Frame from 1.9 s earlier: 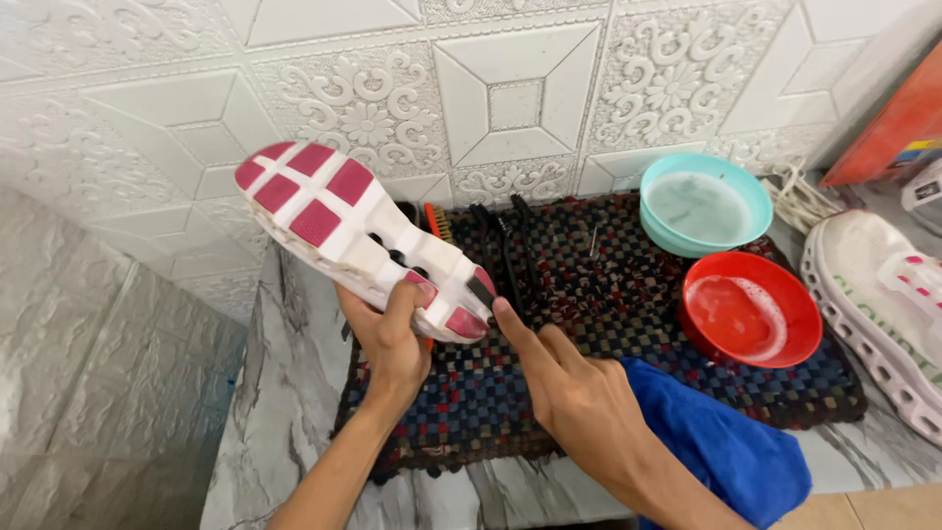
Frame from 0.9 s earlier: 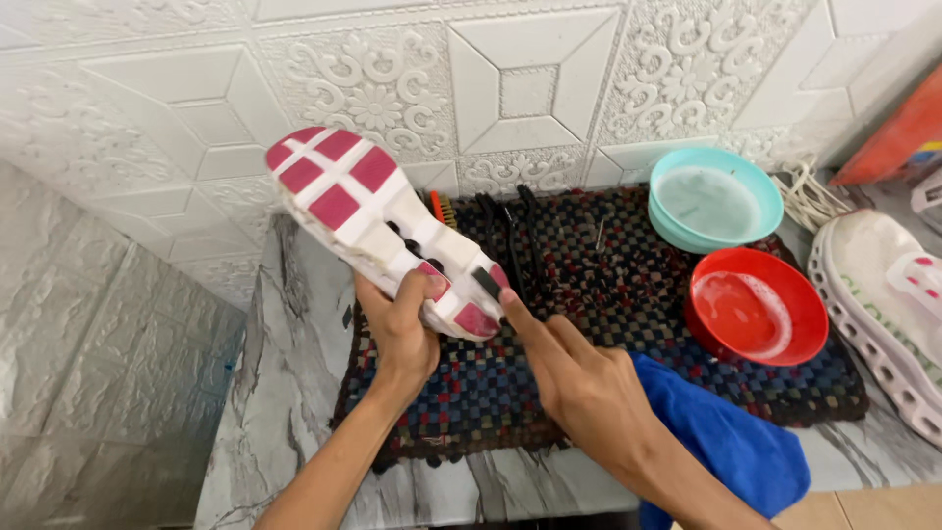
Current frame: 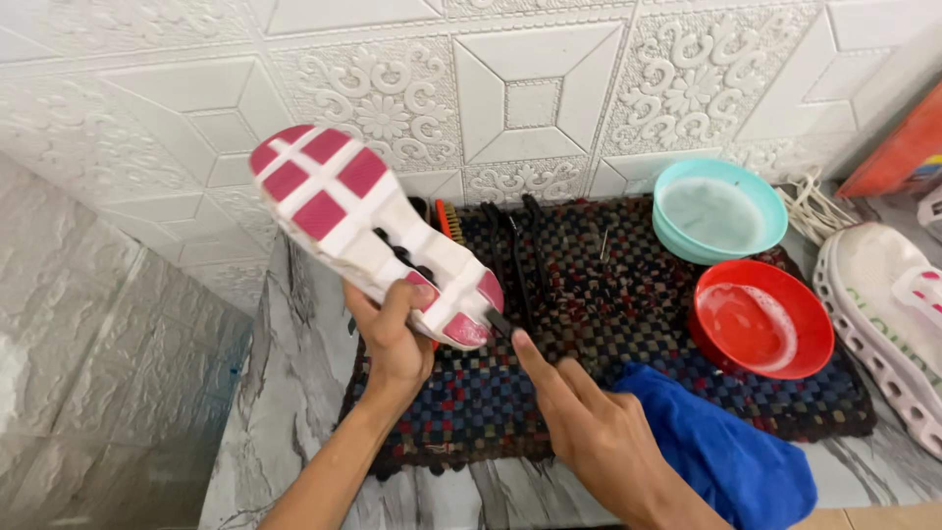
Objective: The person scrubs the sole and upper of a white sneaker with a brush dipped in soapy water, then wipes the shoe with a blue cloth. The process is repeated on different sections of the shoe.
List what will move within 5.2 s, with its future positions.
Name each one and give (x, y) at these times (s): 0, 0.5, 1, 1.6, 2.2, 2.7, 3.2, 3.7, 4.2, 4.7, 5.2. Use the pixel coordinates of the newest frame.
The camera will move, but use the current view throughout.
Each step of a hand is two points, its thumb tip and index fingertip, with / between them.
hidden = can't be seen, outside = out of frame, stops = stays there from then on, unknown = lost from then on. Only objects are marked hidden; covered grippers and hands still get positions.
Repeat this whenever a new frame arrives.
white sneaker with pink sole pads: (371, 233) (377, 240) (358, 238) (350, 232) (375, 238) (386, 228) (381, 230) (353, 218) (401, 237) (393, 234) (381, 238)
slim black scrubbing brush: (505, 325) (497, 317) (512, 339) (499, 336) (500, 359) (498, 363) (493, 367) (572, 378) (524, 347) (491, 357) (528, 328)
left hand: (423, 296)/(388, 254) (422, 299)/(394, 250) (393, 290)/(371, 271) (387, 299)/(360, 267) (408, 319)/(383, 253) (411, 309)/(395, 275) (412, 321)/(386, 266) (404, 311)/(377, 244) (476, 330)/(420, 258) (467, 332)/(423, 264) (466, 328)/(406, 262)
right hand: (545, 396)/(526, 345) (535, 382)/(518, 332) (556, 400)/(530, 355) (540, 396)/(518, 349) (540, 421)/(520, 367) (540, 425)/(516, 369) (535, 428)/(514, 377) (596, 415)/(578, 374) (534, 349)/(551, 337) (494, 350)/(519, 337) (487, 364)/(510, 336)

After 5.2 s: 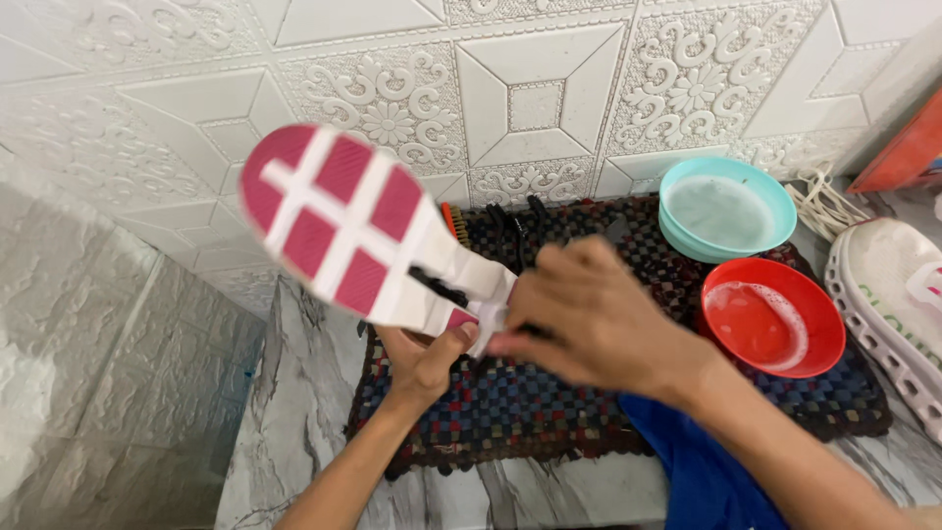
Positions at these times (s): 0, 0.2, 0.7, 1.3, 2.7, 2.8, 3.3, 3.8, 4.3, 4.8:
white sneaker with pink sole pads: (386, 243) (376, 242) (368, 246) (365, 243) (370, 239) (366, 240) (374, 240) (365, 236) (377, 238) (374, 240)
slim black scrubbing brush: (530, 330) (564, 263) (525, 309) (533, 280) (522, 327) (564, 253) (530, 314) (562, 258) (598, 211) (563, 252)
left hand: (470, 330)/(411, 266) (468, 321)/(391, 252) (456, 327)/(394, 259) (450, 326)/(378, 254) (455, 329)/(386, 256) (444, 322)/(372, 257) (453, 332)/(400, 257) (439, 317)/(388, 260) (436, 315)/(380, 257) (441, 321)/(395, 272)
right hand: (490, 366)/(513, 337) (527, 287)/(562, 267) (484, 346)/(498, 312) (495, 311)/(509, 289) (481, 348)/(505, 316) (512, 279)/(542, 260) (485, 339)/(510, 307) (509, 296)/(549, 276) (549, 234)/(585, 202) (517, 276)/(550, 250)

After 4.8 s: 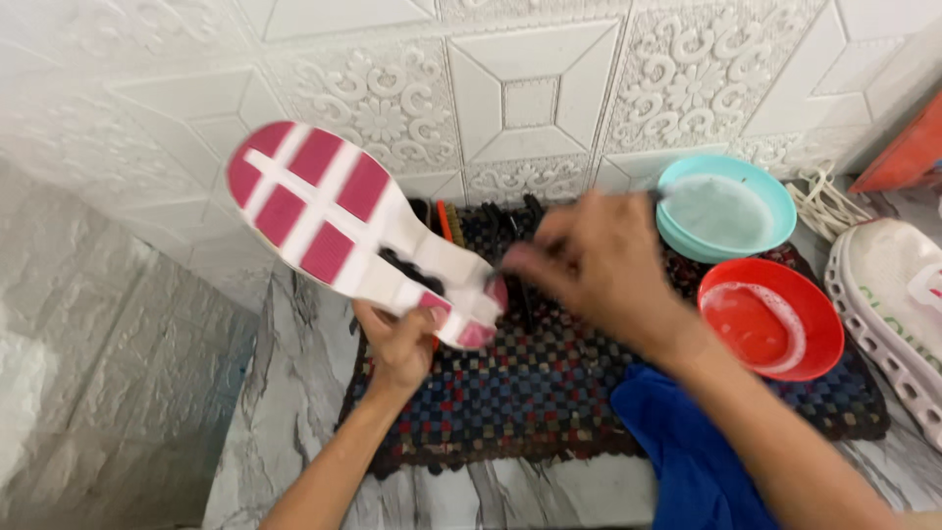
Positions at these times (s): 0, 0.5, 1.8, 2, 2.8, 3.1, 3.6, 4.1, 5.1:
white sneaker with pink sole pads: (367, 237) (360, 233) (346, 228) (343, 226) (344, 228) (346, 233) (364, 234) (327, 238) (322, 239)
slim black scrubbing brush: (556, 250) (573, 228) (767, 187) (763, 184) (798, 319) (797, 297) (524, 317) (465, 298) (495, 311)
left hand: (433, 320)/(388, 270) (423, 312)/(389, 245) (424, 297)/(377, 245) (416, 293)/(380, 260) (420, 299)/(377, 257) (412, 303)/(376, 261) (419, 298)/(384, 256) (394, 295)/(337, 242) (369, 296)/(325, 245)
right hand: (509, 275)/(543, 249) (538, 247)/(562, 222) (759, 206)/(757, 185) (770, 205)/(759, 185) (810, 348)/(808, 327) (814, 329)/(823, 301) (551, 340)/(528, 312) (492, 319)/(475, 319) (516, 330)/(504, 324)

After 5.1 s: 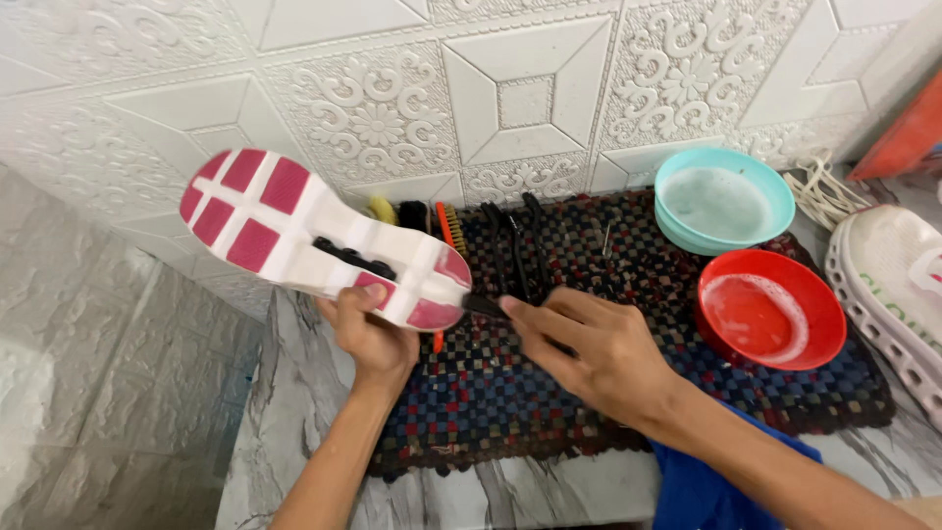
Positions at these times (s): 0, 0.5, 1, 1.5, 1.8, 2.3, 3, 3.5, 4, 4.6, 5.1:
white sneaker with pink sole pads: (324, 241) (345, 230) (429, 238) (440, 246) (429, 239) (436, 234) (421, 232) (424, 238) (427, 238) (410, 235) (437, 242)
slim black scrubbing brush: (497, 309) (454, 318) (467, 366) (465, 349) (448, 375) (448, 401) (446, 396) (454, 415) (484, 359) (485, 353) (471, 370)
left hand: (372, 298)/(327, 248) (388, 293)/(355, 229) (446, 313)/(440, 276) (451, 314)/(448, 280) (445, 321)/(446, 285) (449, 322)/(448, 271) (433, 312)/(437, 261) (428, 318)/(432, 273) (432, 318)/(435, 270) (422, 306)/(427, 245) (436, 318)/(446, 269)
right hand: (519, 328)/(507, 322) (482, 337)/(465, 331) (478, 365)/(484, 348) (463, 343)/(494, 333) (448, 341)/(480, 357) (441, 397)/(474, 378) (442, 413)/(465, 395) (439, 407)/(491, 384) (458, 410)/(480, 384) (457, 374)/(480, 382) (441, 388)/(466, 393)

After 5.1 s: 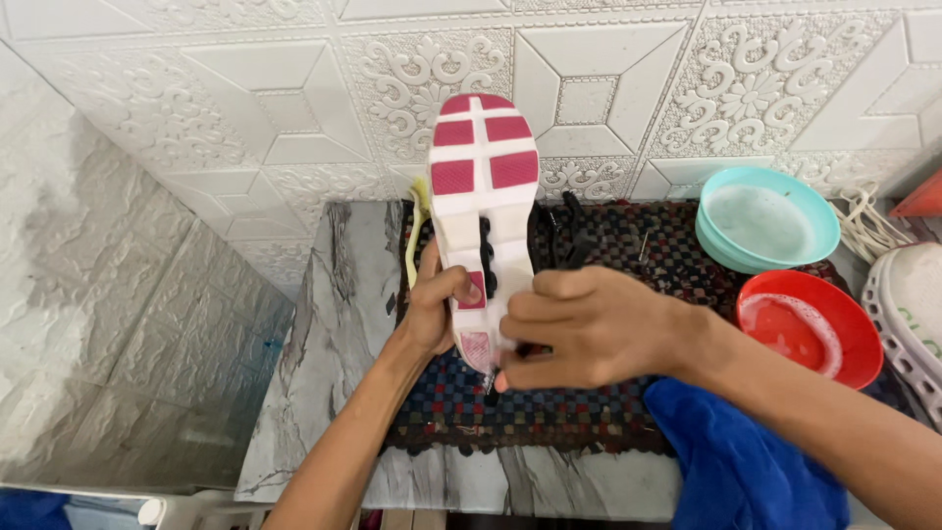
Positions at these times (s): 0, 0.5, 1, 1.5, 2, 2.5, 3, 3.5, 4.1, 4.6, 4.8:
white sneaker with pink sole pads: (483, 228) (481, 227) (460, 221) (431, 216) (363, 216) (366, 218) (352, 218) (386, 209) (369, 210) (379, 211) (390, 214)
slim black scrubbing brush: (518, 352) (527, 327) (511, 318) (511, 317) (514, 316) (524, 285) (526, 316) (805, 209) (869, 291) (856, 319) (687, 337)
left hand: (474, 303)/(488, 256) (481, 305)/(495, 249) (469, 290)/(472, 231) (461, 301)/(450, 234) (421, 280)/(367, 242) (421, 285)/(382, 249) (411, 290)/(353, 239) (439, 293)/(394, 239) (418, 289)/(386, 253) (423, 289)/(388, 244) (431, 287)/(397, 239)
right hand: (488, 366)/(512, 373) (491, 378)/(527, 356) (511, 312)/(540, 303) (514, 310)/(544, 307) (529, 320)/(545, 332) (538, 310)/(548, 322) (518, 329)/(540, 345) (809, 226)/(798, 207) (873, 313)/(881, 300) (881, 350)/(870, 326) (744, 393)/(702, 351)

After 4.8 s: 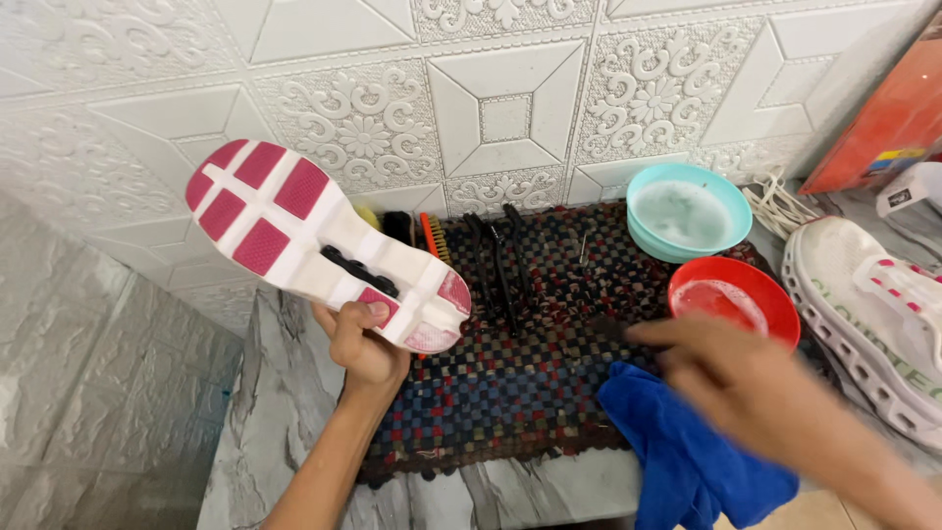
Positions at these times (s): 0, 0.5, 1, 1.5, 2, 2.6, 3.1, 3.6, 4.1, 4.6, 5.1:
white sneaker with pink sole pads: (324, 247) (306, 246) (339, 246) (313, 247) (325, 251) (316, 249) (330, 250) (305, 245) (326, 239) (324, 242) (340, 251)
slim black scrubbing brush: (621, 333) (499, 326) (478, 297) (491, 322) (500, 293) (501, 335) (480, 298) (493, 334) (481, 301) (494, 338) (510, 269)
left hand: (374, 315)/(335, 271) (346, 304)/(325, 320) (387, 323)/(364, 291) (364, 324)/(310, 270) (379, 332)/(326, 277) (362, 321)/(324, 271) (375, 323)/(334, 268) (351, 316)/(313, 259) (366, 315)/(322, 251) (372, 322)/(344, 289) (392, 336)/(352, 273)
right hand: (677, 379)/(636, 344) (524, 361)/(506, 330) (509, 333)/(493, 306) (518, 358)/(495, 325) (530, 330)/(513, 299) (521, 366)/(512, 363) (504, 338)/(490, 314) (513, 370)/(503, 350) (510, 338)/(492, 309) (526, 371)/(508, 347) (526, 269)/(530, 286)

